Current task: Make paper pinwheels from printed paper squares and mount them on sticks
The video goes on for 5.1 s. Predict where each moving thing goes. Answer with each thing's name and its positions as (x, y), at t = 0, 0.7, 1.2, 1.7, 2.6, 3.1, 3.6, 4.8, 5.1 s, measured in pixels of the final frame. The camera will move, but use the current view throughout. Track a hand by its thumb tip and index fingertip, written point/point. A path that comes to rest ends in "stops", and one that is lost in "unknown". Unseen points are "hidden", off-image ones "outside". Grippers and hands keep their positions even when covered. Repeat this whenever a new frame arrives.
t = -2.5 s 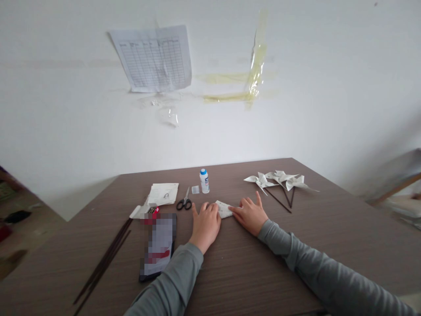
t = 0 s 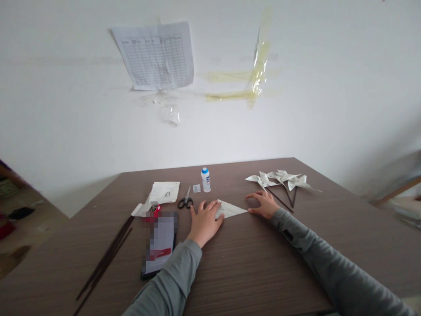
left hand: (219, 215)/(223, 204) (220, 215)/(224, 204) (219, 216)/(223, 205) (213, 217)/(219, 210) (199, 221)/(208, 208) (197, 221)/(203, 206) (214, 216)/(218, 208) (217, 217)/(219, 210) (217, 217)/(219, 210)
right hand: (248, 211)/(245, 199) (230, 212)/(224, 207) (228, 214)/(225, 207) (228, 214)/(225, 207) (228, 213)/(225, 206) (229, 213)/(226, 207) (228, 213)/(225, 207) (240, 211)/(232, 207) (245, 212)/(233, 208)

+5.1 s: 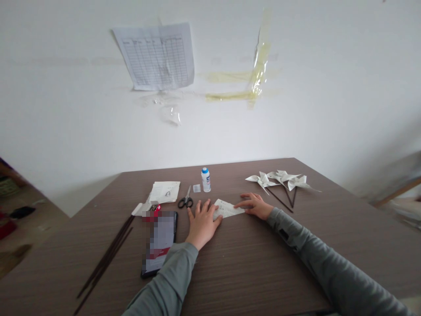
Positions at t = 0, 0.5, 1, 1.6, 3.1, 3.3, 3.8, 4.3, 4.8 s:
left hand: (217, 216)/(219, 209) (218, 216)/(219, 209) (217, 216)/(218, 208) (221, 216)/(219, 205) (194, 221)/(201, 207) (193, 221)/(200, 205) (219, 214)/(221, 207) (218, 217)/(219, 208) (207, 218)/(210, 210)
right hand: (246, 211)/(233, 208) (246, 210)/(232, 207) (229, 214)/(225, 206) (229, 214)/(225, 206) (230, 214)/(225, 205) (231, 214)/(226, 205) (229, 213)/(226, 205) (231, 214)/(227, 204) (244, 210)/(239, 201)

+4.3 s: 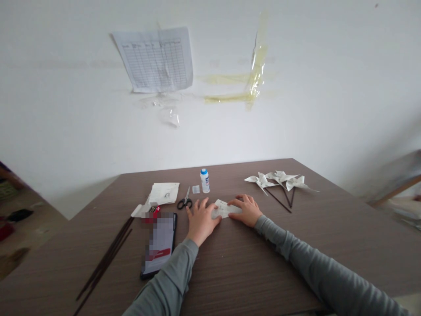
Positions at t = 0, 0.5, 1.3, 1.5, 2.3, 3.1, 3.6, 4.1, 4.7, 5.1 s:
printed paper square with green stripe: (222, 210) (222, 210) (222, 209) (222, 210) (222, 209) (222, 207) (223, 210) (225, 217) stops
left hand: (217, 218)/(218, 209) (206, 219)/(209, 211) (197, 220)/(207, 211) (197, 220)/(207, 212) (201, 219)/(208, 213) (202, 219)/(208, 210) (201, 214)/(207, 217) (206, 223)/(208, 217) (210, 222)/(216, 212) (221, 225)/(222, 209)
right hand: (229, 215)/(226, 205) (243, 211)/(238, 202) (242, 207)/(233, 204) (236, 211)/(232, 205) (237, 210)/(233, 208) (238, 211)/(237, 211) (235, 207)/(239, 212) (234, 212)/(239, 215) (236, 219)/(218, 211) (228, 223)/(217, 209)

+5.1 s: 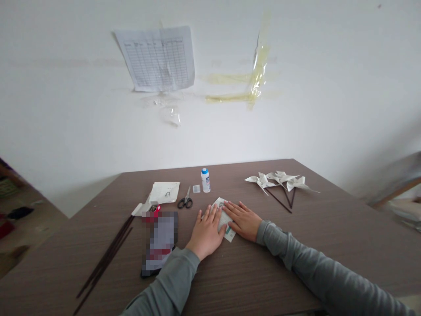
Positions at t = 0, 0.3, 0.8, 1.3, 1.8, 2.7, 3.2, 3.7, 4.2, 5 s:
black-handled scissors: (186, 199) (186, 199) (186, 199) (186, 199) (186, 199) (188, 203) (202, 206) (208, 211) (209, 212) (216, 215)
left hand: (222, 225)/(223, 209) (221, 221)/(222, 207) (220, 219)/(217, 205) (216, 216)/(213, 204) (183, 210)/(187, 208) (184, 210)/(189, 210) (197, 212)/(203, 214) (208, 221)/(211, 223) (206, 224)/(211, 227) (214, 225)/(216, 214)
right hand: (229, 224)/(217, 210) (227, 220)/(220, 203) (233, 212)/(227, 199) (233, 210)/(229, 197) (238, 204)/(233, 197) (237, 205)/(233, 199) (235, 208)/(232, 199) stops

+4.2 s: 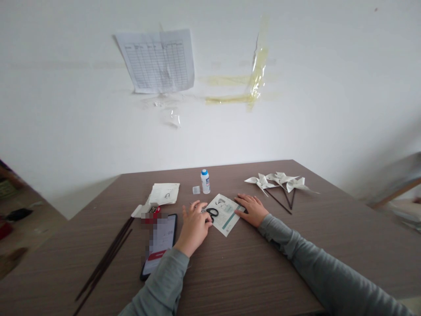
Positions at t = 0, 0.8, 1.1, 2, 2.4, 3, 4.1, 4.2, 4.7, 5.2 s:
printed paper square with green stripe: (223, 214) (223, 214) (223, 214) (223, 214) (221, 214) (222, 213) (223, 212) (223, 211) (226, 203) (225, 200)
black-handled scissors: (209, 212) (216, 215) (216, 214) (228, 209) (233, 211) (238, 203) (240, 203) (240, 202) (245, 195) (245, 193)
left hand: (206, 224)/(212, 227) (214, 226)/(216, 214) (213, 224)/(212, 213) (212, 224)/(210, 214) (212, 223)/(210, 215) (212, 223)/(208, 207) (210, 223)/(210, 208) (210, 222)/(210, 208) (209, 216)/(211, 212) (224, 217)/(218, 219)
right hand: (235, 211)/(232, 199) (235, 210)/(231, 198) (228, 216)/(220, 208) (232, 212)/(229, 211) (239, 213)/(235, 211) (243, 205)/(238, 202) (240, 208)/(237, 205) (240, 207)/(237, 205) (244, 200)/(242, 196) (239, 197)/(243, 196)

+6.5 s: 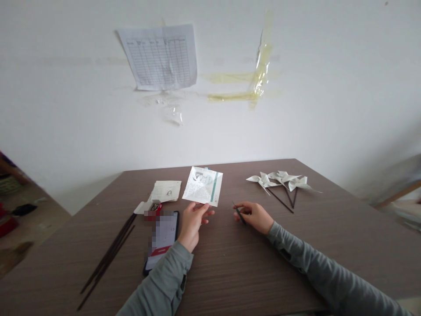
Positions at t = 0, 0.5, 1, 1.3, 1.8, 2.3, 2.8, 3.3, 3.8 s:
black-handled scissors: (238, 212) (231, 218) (229, 219) (227, 220) stops
right hand: (231, 215)/(230, 211) (224, 223)/(225, 221) (223, 226)/(223, 224) (220, 227)/(221, 224) (219, 225)/(221, 224) stops

